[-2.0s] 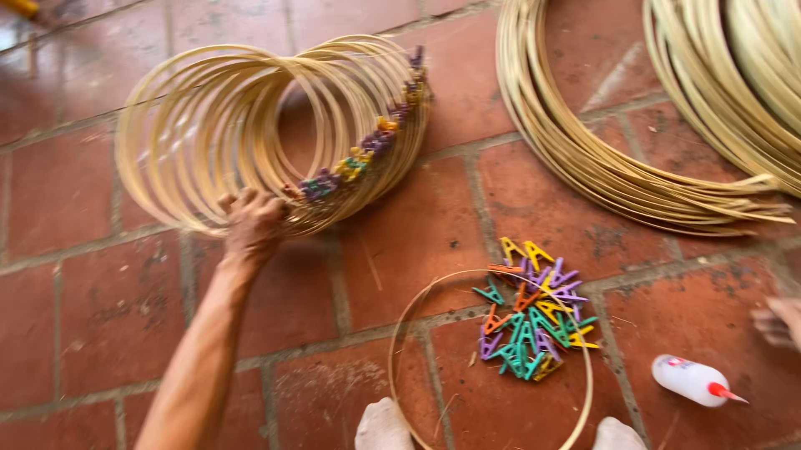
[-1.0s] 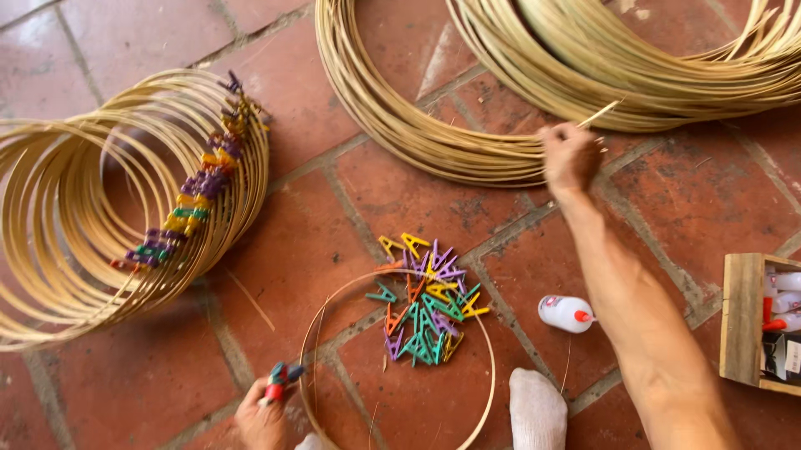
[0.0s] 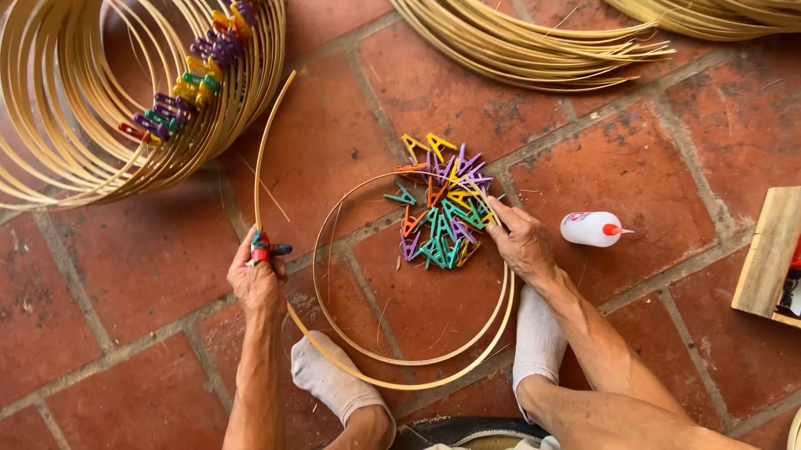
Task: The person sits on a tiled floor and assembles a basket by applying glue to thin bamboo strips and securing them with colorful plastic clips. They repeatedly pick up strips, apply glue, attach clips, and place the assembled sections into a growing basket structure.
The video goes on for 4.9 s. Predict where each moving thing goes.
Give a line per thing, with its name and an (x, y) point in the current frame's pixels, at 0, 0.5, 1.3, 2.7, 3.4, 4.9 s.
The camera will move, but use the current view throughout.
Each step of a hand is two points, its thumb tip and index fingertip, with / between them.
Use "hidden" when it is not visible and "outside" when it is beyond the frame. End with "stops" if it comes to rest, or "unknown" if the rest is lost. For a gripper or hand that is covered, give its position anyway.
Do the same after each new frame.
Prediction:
white glue bottle with red nozzle: (592, 229) (592, 229) (592, 229) (592, 229) (592, 229) (542, 297)
thin bamboo sizing hoop: (411, 269) (427, 264) (426, 299) (426, 279) stops
bamboo strip: (382, 384) (394, 365) (423, 376) (479, 361) (614, 73) (345, 155)
left hand: (261, 239)/(257, 223) (290, 230)/(283, 214) (406, 232)/(418, 222) (417, 362)/(447, 331) (415, 415)/(430, 399) (400, 373)/(389, 312)
right hand: (493, 226)/(491, 198) (518, 213)/(510, 195) (476, 240)/(463, 226) (493, 348)/(464, 300) (464, 437)/(474, 418) (535, 327)/(526, 265)

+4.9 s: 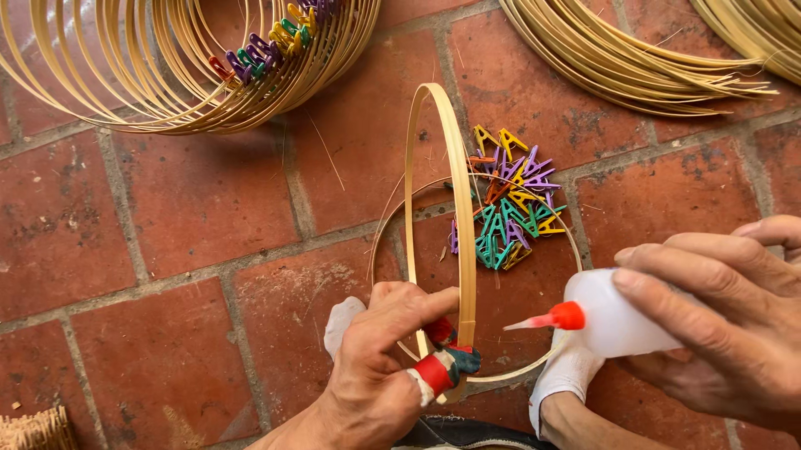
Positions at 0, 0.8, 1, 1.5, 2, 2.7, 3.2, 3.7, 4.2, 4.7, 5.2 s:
white glue bottle with red nozzle: (619, 312) (624, 332) (600, 282) (656, 246) stops
bamboo strip: (448, 125) (419, 128) (403, 125) hidden hidden (427, 135) hidden (384, 156) (338, 207) hidden outside
yellow plastic clip: (551, 224) (551, 224) (551, 224) (551, 224) (581, 230) (474, 358) (475, 358) (473, 383) (464, 417) (417, 358) (139, 114)
orange plastic clip: hidden hidden hidden hidden hidden hidden hidden (535, 188) (398, 362) (349, 324) outside
left hand: (460, 360)/(461, 295) (466, 369)/(477, 299) (449, 362)/(450, 302) (409, 368)/(410, 323) (424, 369)/(422, 330) (437, 386)/(447, 341) (429, 384)/(437, 340) (439, 398)/(442, 375) (439, 412)/(433, 388) (384, 366)/(386, 347) (98, 165)/(90, 151)
right hand: (605, 343)/(628, 273) (605, 352)/(550, 369) (588, 306)/(619, 235) (626, 275)/(656, 265) (581, 243)/(589, 228) (508, 370)/(486, 344) (460, 216)/(468, 211) (532, 194)/(526, 181) (405, 387)/(373, 336) (554, 259)/(554, 180) (699, 122)/(686, 139)

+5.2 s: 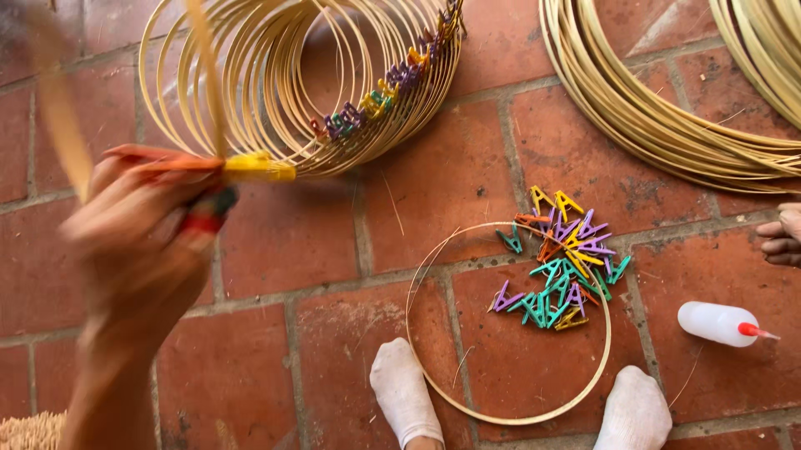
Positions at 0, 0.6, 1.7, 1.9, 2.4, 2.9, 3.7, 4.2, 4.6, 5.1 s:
thin bamboo sizing hoop: (508, 323) (508, 323) (508, 323) (508, 323) (508, 323) (508, 323) (519, 328) (522, 328) (527, 335) (531, 346)
bamboo strip: (200, 37) outside outside stops
bamboo strip: hidden hidden hidden (483, 367) (441, 420) (440, 408) (434, 398) (438, 396) (460, 406) (491, 430)
orange plastic clip: (169, 161) (317, 126) stops
left hand: (225, 205)/(222, 194) (271, 160)/(270, 156) (391, 248)/(417, 244) (395, 233)/(407, 229) (360, 269)/(353, 248) (371, 278)/(365, 246) (392, 277)/(387, 257) (401, 281)/(399, 262) (405, 285)/(411, 270) (518, 285)/(528, 276)
right hand: (766, 198)/(753, 213) (719, 189)/(711, 203) unknown

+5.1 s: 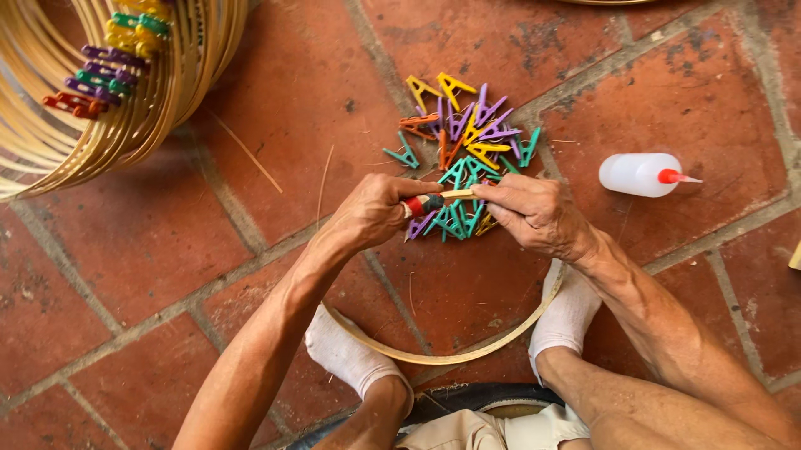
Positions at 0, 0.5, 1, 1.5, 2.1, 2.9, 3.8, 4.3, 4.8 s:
white glue bottle with red nozzle: (641, 174) (641, 174) (641, 174) (641, 174) (641, 174) (640, 153) (556, 287) (559, 258) (632, 121)
bamboo strip: (432, 360) (436, 361) (433, 363) (500, 368) (667, 3) outside (305, 5) (313, 6) (307, 13)
left hand: (427, 203)/(438, 188) (438, 209)/(449, 197) (390, 146)/(408, 134) (437, 355)/(474, 324) (439, 365)/(475, 357) (398, 279)/(391, 248) (429, 323)/(416, 266) (421, 325)/(413, 269) (391, 326)/(374, 269)
right hand: (490, 206)/(476, 189) (478, 209)/(476, 204) (494, 157)/(490, 158) (529, 343)/(514, 334) (505, 378)/(537, 371) (609, 159)/(667, 123) (540, 307)/(523, 240) (556, 279)/(539, 199) (607, 148)/(649, 121)

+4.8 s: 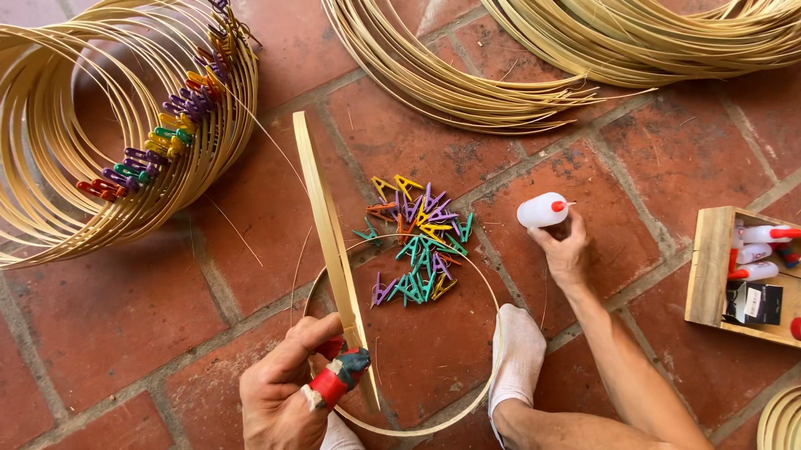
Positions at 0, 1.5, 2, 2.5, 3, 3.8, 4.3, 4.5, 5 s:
bamboo strip: (303, 131) (327, 129) (339, 132) (354, 151) (383, 169) (310, 156) outside outside outside
green plastic clip: (463, 228) (417, 349) (414, 351) (429, 328) (459, 327) (413, 307) (55, 169) hidden hidden
purple plastic clip: (443, 214) (443, 214) (454, 216) (467, 235) (384, 318) (272, 360) outside (78, 200) (82, 201)
left hand: (358, 368)/(343, 318) (374, 385)/(368, 337) (371, 385)/(367, 364) (386, 368)/(384, 349) (410, 368)/(405, 349) (339, 361)/(343, 336) (28, 184)/(27, 204) (89, 211)/(90, 216) (107, 259)/(99, 248)
right hand: (530, 231)/(556, 210) (464, 232)/(456, 216) (458, 210)/(459, 199) (470, 240)/(469, 224) (426, 306)/(387, 272) (464, 250)/(451, 205) (495, 227)/(489, 218) (476, 222)/(470, 216) (501, 117)/(498, 130)

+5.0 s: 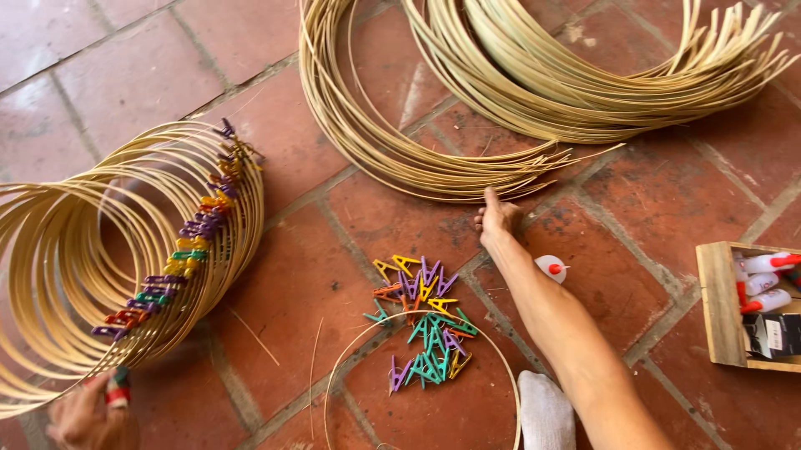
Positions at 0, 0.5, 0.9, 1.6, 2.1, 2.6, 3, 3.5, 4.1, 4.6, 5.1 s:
white glue bottle with red nozzle: (549, 269) (549, 269) (549, 269) (549, 269) (549, 269) (549, 269) (549, 269) (549, 269) (549, 269) (549, 269) (521, 306)
thin bamboo sizing hoop: (422, 394) (422, 394) (422, 394) (434, 405) (433, 415) stops
bamboo strip: hidden (331, 241) outside outside outside outside outside outside (504, 217) (271, 234) (294, 254)
left hand: (127, 374)/(120, 365) (290, 340)/(297, 328) (266, 320)/(268, 307) (291, 330)/(290, 317) (366, 334)/(375, 323) (419, 329)/(431, 326) (391, 300)/(403, 288) outside/(447, 417) outside (375, 433)/(370, 419) outside/(387, 433)
right hand: (488, 184)/(487, 195) (510, 216)/(530, 190) (515, 334)/(508, 310) (486, 325)/(477, 309) (449, 322)/(440, 314) (447, 326)/(445, 326) (448, 299)/(445, 296) (493, 421)/(477, 413) outside (542, 282)/(575, 245) (514, 341)/(527, 274)

